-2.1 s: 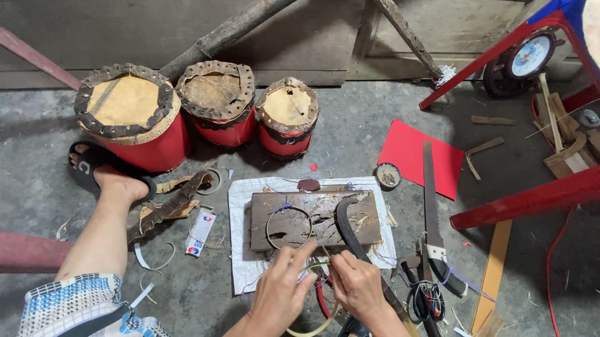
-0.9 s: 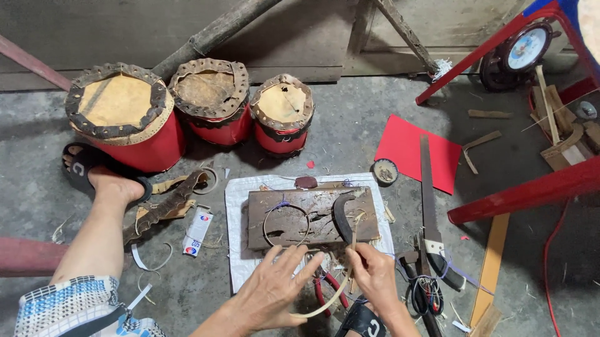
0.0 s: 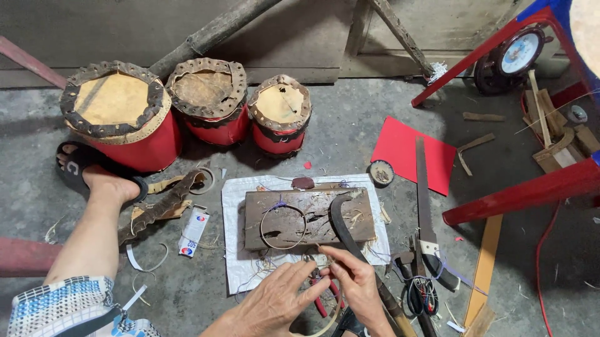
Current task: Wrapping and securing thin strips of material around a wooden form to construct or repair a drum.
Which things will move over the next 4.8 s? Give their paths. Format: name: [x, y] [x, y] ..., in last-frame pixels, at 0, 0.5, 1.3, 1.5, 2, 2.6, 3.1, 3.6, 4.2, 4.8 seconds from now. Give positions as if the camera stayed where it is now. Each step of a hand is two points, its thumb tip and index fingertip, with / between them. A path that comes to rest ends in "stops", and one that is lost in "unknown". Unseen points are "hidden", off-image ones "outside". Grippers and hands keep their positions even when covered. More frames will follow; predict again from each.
thin flexible bamboo strip: [324, 330] [331, 325] [330, 323] [309, 313] [299, 318] [290, 330] [294, 327] [292, 323] [293, 326] [294, 309]
left hand: outside/[328, 277] [298, 301]/[325, 283] [313, 320]/[312, 265] [297, 280]/[282, 245] [266, 256]/[281, 246] [266, 250]/[277, 265] [271, 251]/[281, 265] [262, 250]/[271, 261] [267, 251]/[276, 263] [278, 246]/[284, 241]
right hand: [331, 264]/[322, 247] [325, 270]/[312, 256] [327, 259]/[329, 266] [326, 251]/[326, 256] [308, 260]/[309, 264] [307, 272]/[308, 273] [307, 271]/[307, 265] [307, 272]/[314, 260] [306, 272]/[306, 263] [308, 255]/[307, 255]

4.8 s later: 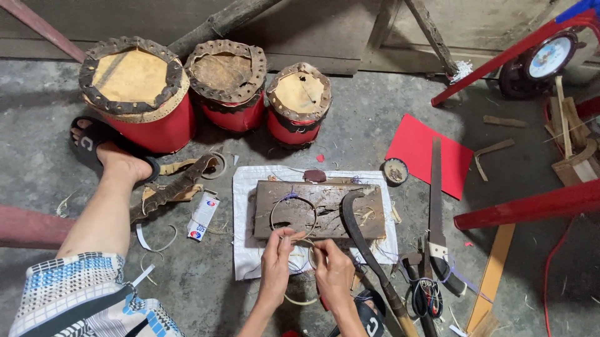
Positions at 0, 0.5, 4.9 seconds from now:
thin flexible bamboo strip: [300, 302] [298, 261] [233, 257]
left hand: [288, 238]/[294, 234] [275, 208]/[287, 208] [211, 218]/[204, 200]
right hand: [317, 250]/[316, 249] [313, 217]/[312, 218] outside

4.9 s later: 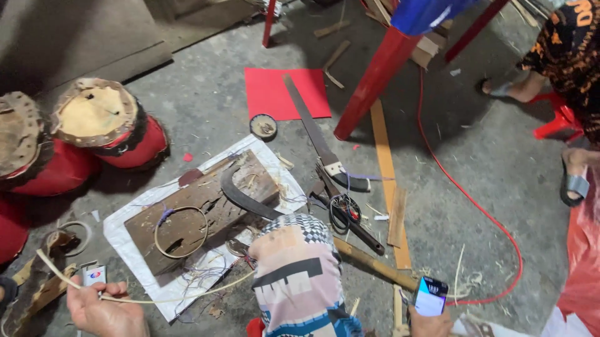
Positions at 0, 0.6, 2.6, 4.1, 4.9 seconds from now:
thin flexible bamboo strip: [150, 301] [137, 303] [174, 282] [236, 304] [236, 293]
smartphone: [430, 299] [419, 273] hidden hidden hidden
left hand: [94, 287]/[74, 276] [88, 293]/[66, 276] [96, 297]/[83, 291] [197, 290]/[199, 331] [233, 290]/[196, 324]
right hand: [399, 309]/[426, 313] [402, 284]/[437, 287] [299, 245]/[296, 220] [263, 231]/[242, 257] [234, 279]/[245, 296]

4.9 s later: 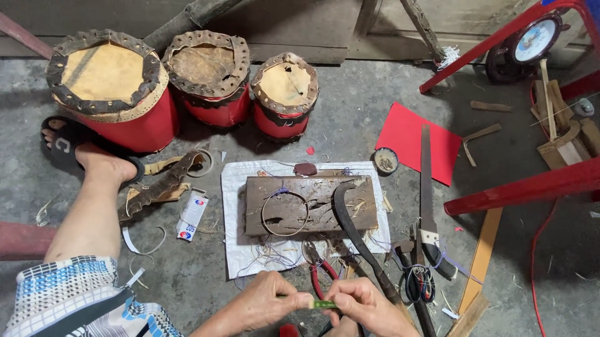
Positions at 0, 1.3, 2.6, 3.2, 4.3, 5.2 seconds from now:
thin flexible bamboo strip: [323, 305] [303, 312] [297, 302] [293, 242] [289, 237] [283, 308]
left hand: [317, 298]/[275, 306] [307, 276]/[289, 298] [290, 237]/[291, 247] [274, 232]/[272, 233] [271, 223]/[259, 208] [294, 248]/[298, 229]
right hand: [333, 293]/[329, 313] [326, 274]/[333, 297] [314, 239]/[314, 248] [317, 209]/[314, 212] [314, 208]/[309, 210] [306, 247]/[308, 255]

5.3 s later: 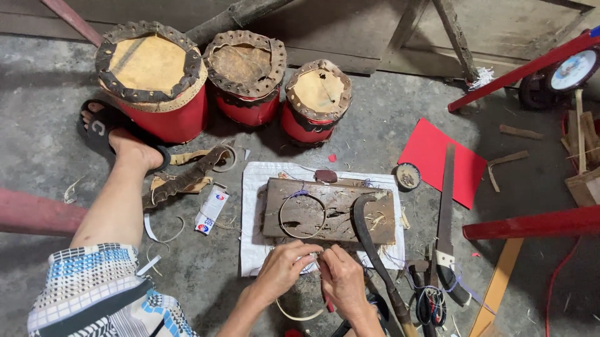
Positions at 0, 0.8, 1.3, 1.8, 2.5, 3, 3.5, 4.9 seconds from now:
thin flexible bamboo strip: [300, 318] [312, 336] outside outside [307, 322] [302, 303] [303, 253] [302, 250]
left hand: [314, 258]/[320, 244] [320, 260]/[321, 268] [331, 277]/[325, 285] [328, 277]/[331, 266] [295, 261]/[309, 252] [284, 248]/[298, 250] [296, 212]/[294, 212] [306, 214]/[298, 199]
right hand: [324, 259]/[326, 267] [348, 274]/[337, 257] [344, 279]/[327, 275] [334, 284]/[325, 287] [331, 258]/[322, 261] [319, 251]/[320, 247] [316, 207]/[318, 214] [314, 217]/[313, 215]

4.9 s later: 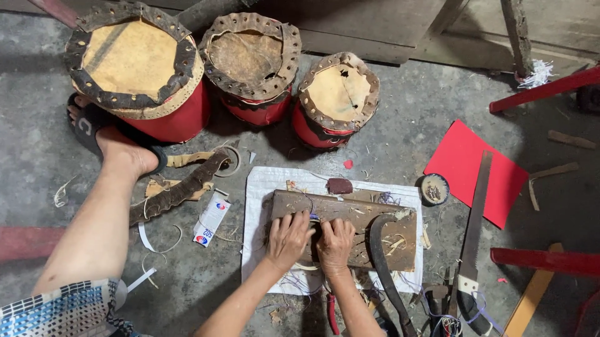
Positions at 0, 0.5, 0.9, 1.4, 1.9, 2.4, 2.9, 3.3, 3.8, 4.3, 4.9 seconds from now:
left hand: [315, 229]/[307, 212] [309, 229]/[307, 209] [301, 230]/[302, 220] [304, 228]/[306, 223] [305, 228]/[306, 220] [298, 227]/[306, 219] [297, 234]/[308, 220] [295, 231]/[306, 217] [305, 231]/[308, 217] [300, 233]/[307, 217] [285, 214]/[295, 212]
right hand: [324, 229]/[323, 226] [326, 228]/[324, 227] [330, 229]/[323, 228] [330, 229]/[323, 229] [325, 225]/[324, 225] [335, 241]/[337, 228] [339, 237]/[336, 226] [333, 230]/[337, 222] [324, 232]/[326, 217] [329, 229]/[332, 217] [322, 225]/[328, 231]

